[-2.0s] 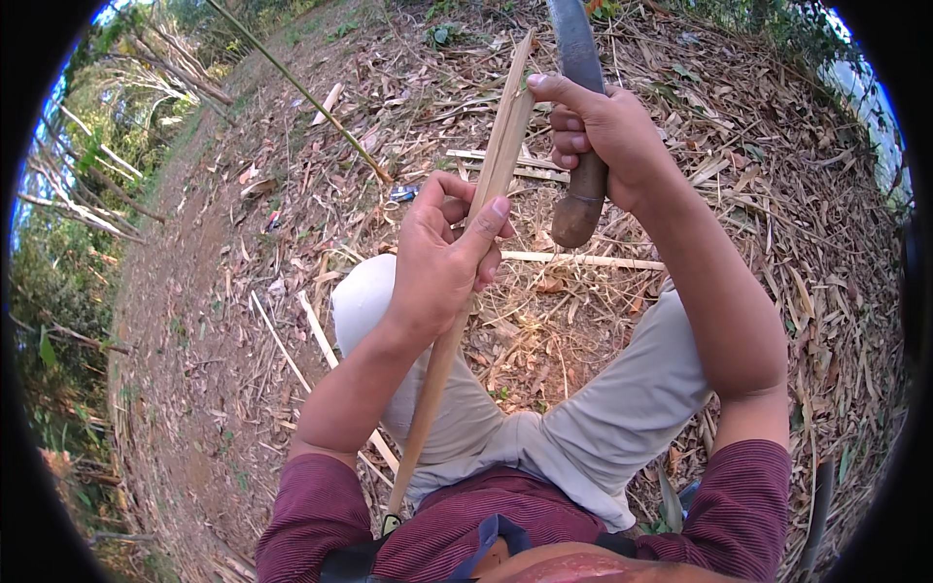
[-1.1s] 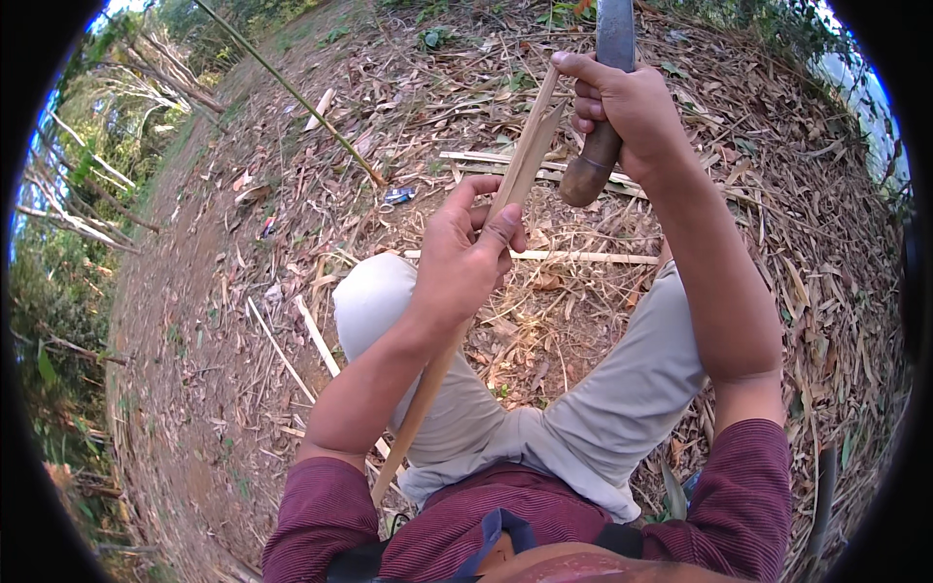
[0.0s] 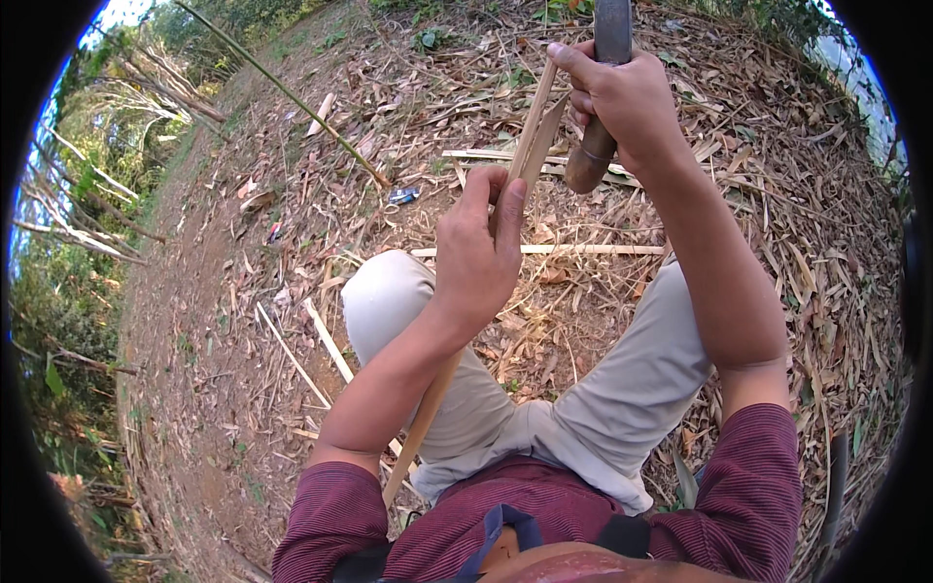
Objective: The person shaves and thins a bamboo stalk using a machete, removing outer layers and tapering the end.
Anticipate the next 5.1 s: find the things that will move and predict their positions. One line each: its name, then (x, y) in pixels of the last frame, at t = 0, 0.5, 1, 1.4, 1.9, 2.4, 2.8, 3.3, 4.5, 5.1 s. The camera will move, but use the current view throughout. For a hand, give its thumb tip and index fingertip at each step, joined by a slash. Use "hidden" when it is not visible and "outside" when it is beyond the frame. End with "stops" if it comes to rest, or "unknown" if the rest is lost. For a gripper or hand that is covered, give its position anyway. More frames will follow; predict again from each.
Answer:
split bamboo strip with forked tip: (481, 270) (483, 271) (415, 230) (251, 102) (397, 119) (390, 141) (362, 206) (269, 290) (401, 262) (406, 261)
machete with wooden handle: (612, 25) (609, 28) (595, 31) (582, 45) (497, 131) (478, 155) (477, 184) (512, 195) (467, 331) (425, 353)
left hand: (522, 187)/(509, 191) (528, 188)/(524, 196) (439, 136)/(456, 160) (168, 5)/outside (335, 89)/(370, 101) (160, 178)/(218, 191) (202, 214)/(253, 265) (134, 322)/(193, 307) (325, 341)/(342, 354) (331, 347)/(341, 321)
right hand: (552, 53)/(569, 62) (554, 55)/(568, 71) (545, 48)/(547, 72) (533, 70)/(546, 83) (480, 179)/(489, 166) (486, 201)/(492, 194) (491, 228)/(496, 217) (511, 265)/(510, 247) (517, 394)/(513, 375) (486, 410)/(491, 373)

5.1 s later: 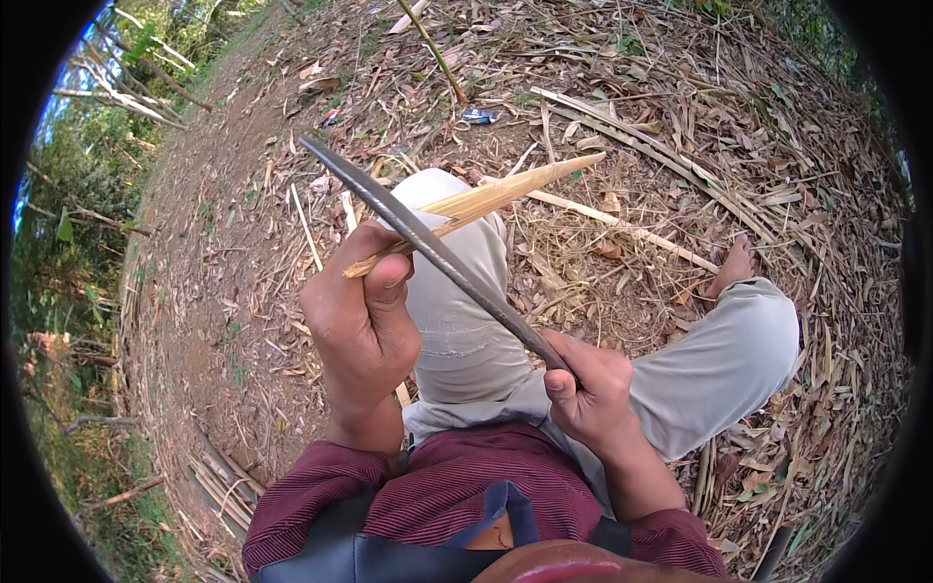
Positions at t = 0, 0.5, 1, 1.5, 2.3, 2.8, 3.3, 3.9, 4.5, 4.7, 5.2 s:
split bamboo strip with forked tip: (518, 185) (520, 201) (531, 205) (526, 153) (543, 148) (653, 104) hidden (315, 34) (604, 155) (590, 176) (584, 176)
machete with wooden handle: (481, 291) (469, 253) (431, 288) (572, 198) (573, 207) (641, 170) outside hidden (612, 99) (594, 153) (671, 75)
left hand: (396, 264)/(405, 230) (422, 282)/(427, 260) (422, 285)/(436, 256) (461, 157)/(452, 161) (521, 153)/(489, 168) (567, 126)/(548, 106) outside (294, 88)/(293, 109) (615, 95)/(639, 147) (599, 131)/(625, 158) (602, 129)/(620, 169)
right hand: (528, 376)/(544, 336) (510, 356)/(535, 311) (503, 366)/(531, 316) (572, 272)/(592, 270) (560, 278)/(576, 266) (614, 250)/(606, 254) (684, 112)/(640, 150) (877, 211)/(833, 186) (694, 148)/(701, 117) (668, 182)/(677, 157) (716, 117)/(730, 120)

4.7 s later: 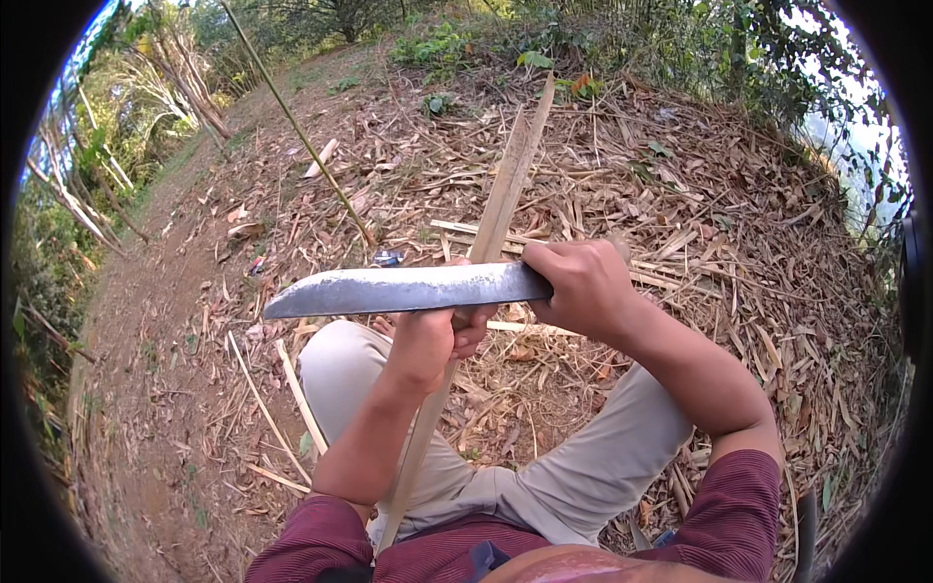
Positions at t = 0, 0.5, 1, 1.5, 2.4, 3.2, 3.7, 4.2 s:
split bamboo strip with forked tip: (464, 306) (460, 307) (453, 317) (448, 325) (469, 340) (482, 322) stops
machete with wooden handle: (469, 284) (528, 194) (506, 208) (586, 165) (577, 165) (587, 171) stops
left hand: (463, 269)/(489, 284) (466, 267)/(489, 293) (463, 265)/(485, 294) (440, 264)/(485, 286) (474, 270)/(509, 298) (502, 295)/(509, 313) (514, 308)/(510, 308) (508, 308)/(500, 308)
right hand: (535, 288)/(536, 267) (572, 215)/(585, 213) (544, 230)/(557, 230) (585, 200)/(596, 217) (533, 197)/(538, 209) (536, 206)/(544, 205) stops

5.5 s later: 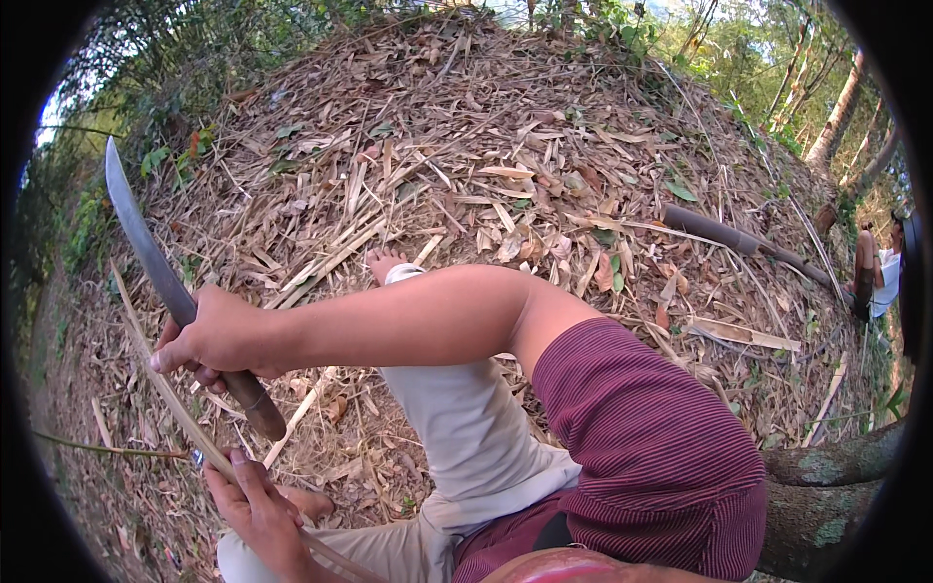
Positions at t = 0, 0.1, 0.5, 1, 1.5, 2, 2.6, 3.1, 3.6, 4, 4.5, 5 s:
split bamboo strip with forked tip: (216, 456) (214, 456) (216, 457) (218, 460) (212, 484) (222, 514) (227, 502) (237, 494) (240, 499) (232, 504) (236, 505) (243, 502)
machete with wooden handle: (169, 287) (170, 286) (170, 287) (165, 291) (160, 338) (151, 386) (150, 294) (192, 446) (191, 456) (195, 467) (211, 469) (216, 455)
left hand: (231, 455)/(235, 451) (229, 454)/(236, 452) (225, 454)/(239, 452) (221, 458)/(238, 454) (191, 467)/(222, 452) (175, 490)/(203, 470) (185, 481)/(216, 466) (197, 471)/(217, 454) (204, 474)/(218, 467) (188, 473)/(238, 475) (209, 480)/(246, 465) (220, 460)/(232, 445)
right hand: (159, 365)/(174, 355) (157, 366)/(173, 355) (156, 366)/(172, 357) (153, 366)/(172, 357) (166, 400)/(183, 391) (189, 450)/(210, 444) (157, 347)/(183, 356) (227, 456)/(211, 401) (225, 462)/(201, 411) (229, 468)/(200, 419) (237, 470)/(228, 409) (233, 450)/(214, 388)

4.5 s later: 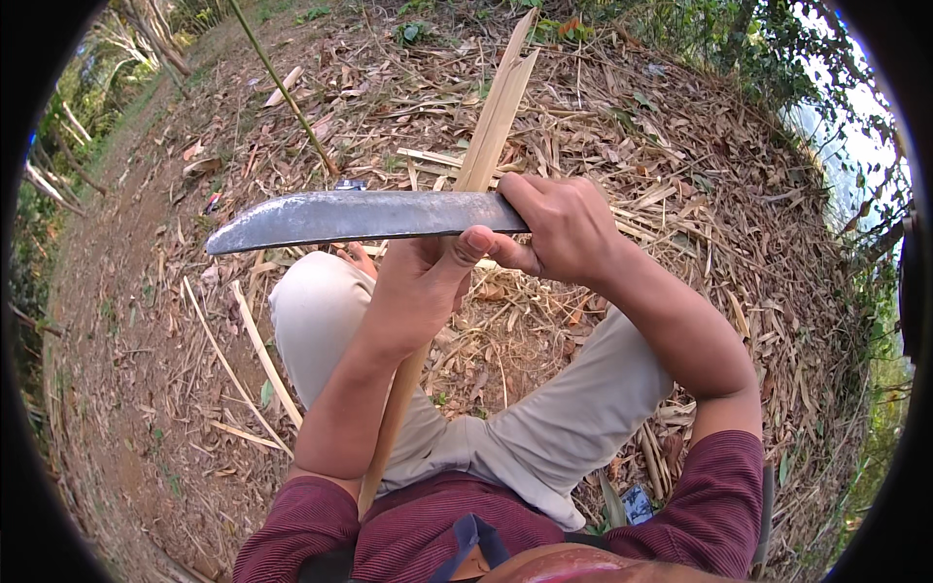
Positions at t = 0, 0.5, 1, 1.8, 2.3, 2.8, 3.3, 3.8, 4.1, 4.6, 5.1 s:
split bamboo strip with forked tip: (448, 259) (437, 262) (443, 271) (494, 275) (455, 267) (443, 272) (421, 263) (457, 269) (472, 260) (458, 265) (452, 263)
machete with wooden handle: (445, 213) (452, 211) (574, 87) (632, 97) (488, 142) (440, 234) (447, 204) (565, 82) (547, 142) (523, 136) (514, 137)
left hand: (481, 223)/(493, 251) (494, 224)/(487, 226) (449, 213)/(477, 243) (475, 246)/(513, 280) (465, 233)/(487, 249) (448, 258)/(458, 263) (433, 223)/(454, 233) (433, 249)/(480, 259) (391, 238)/(400, 226) (311, 300)/(313, 263) (320, 219)/(317, 201)
right hand: (474, 243)/(521, 207) (476, 228)/(519, 182) (583, 109)/(595, 160) (582, 105)/(584, 126) (504, 174)/(515, 215) (457, 262)/(512, 228) (466, 227)/(521, 187) (577, 114)/(579, 177) (500, 180)/(510, 210) (490, 177)/(499, 204) (478, 181)/(499, 202)

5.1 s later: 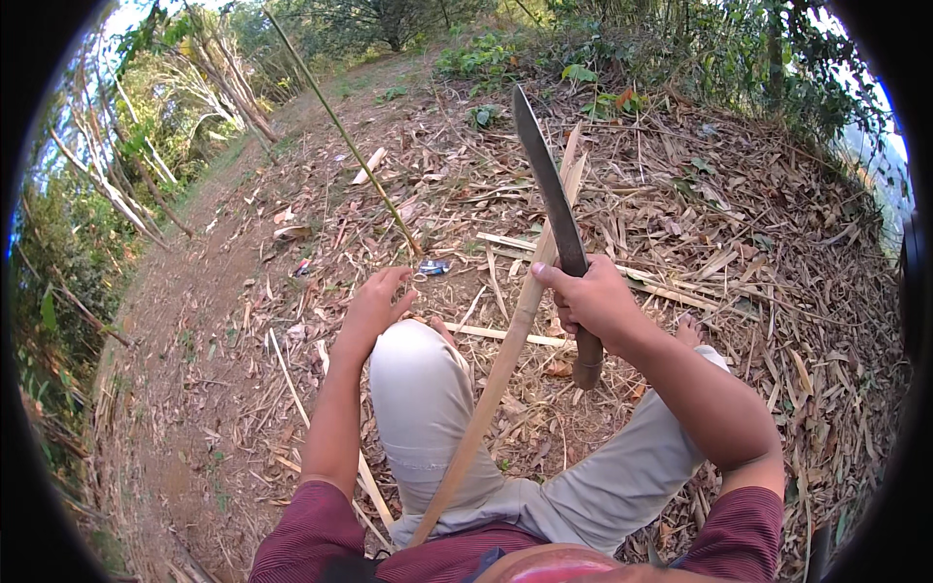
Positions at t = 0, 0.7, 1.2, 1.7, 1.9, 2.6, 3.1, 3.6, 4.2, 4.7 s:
split bamboo strip with forked tip: (515, 338) (517, 341) (525, 340) (511, 344) (514, 342) (506, 342) (506, 342) (503, 326) (505, 326) (497, 332)
machete with wooden handle: (564, 230) (568, 232) (577, 235) (562, 235) (565, 233) (549, 234) (550, 237) (505, 267) (491, 320) (674, 144)
left hand: (408, 295)/(406, 279) (397, 318)/(380, 288) (397, 389)/(385, 354) (469, 304)/(450, 260) (515, 289)/(535, 297) (512, 294)/(527, 329) (513, 298)/(526, 330) (489, 287)/(520, 321) (495, 309)/(507, 340) (484, 294)/(512, 318)
right hand: (536, 269)/(554, 286) (539, 269)/(559, 283) (550, 269)/(570, 286) (534, 269)/(555, 287) (538, 267)/(563, 286) (532, 276)/(547, 303) (532, 277)/(544, 302) (520, 289)/(551, 300) (511, 344)/(558, 300) (676, 173)/(668, 222)

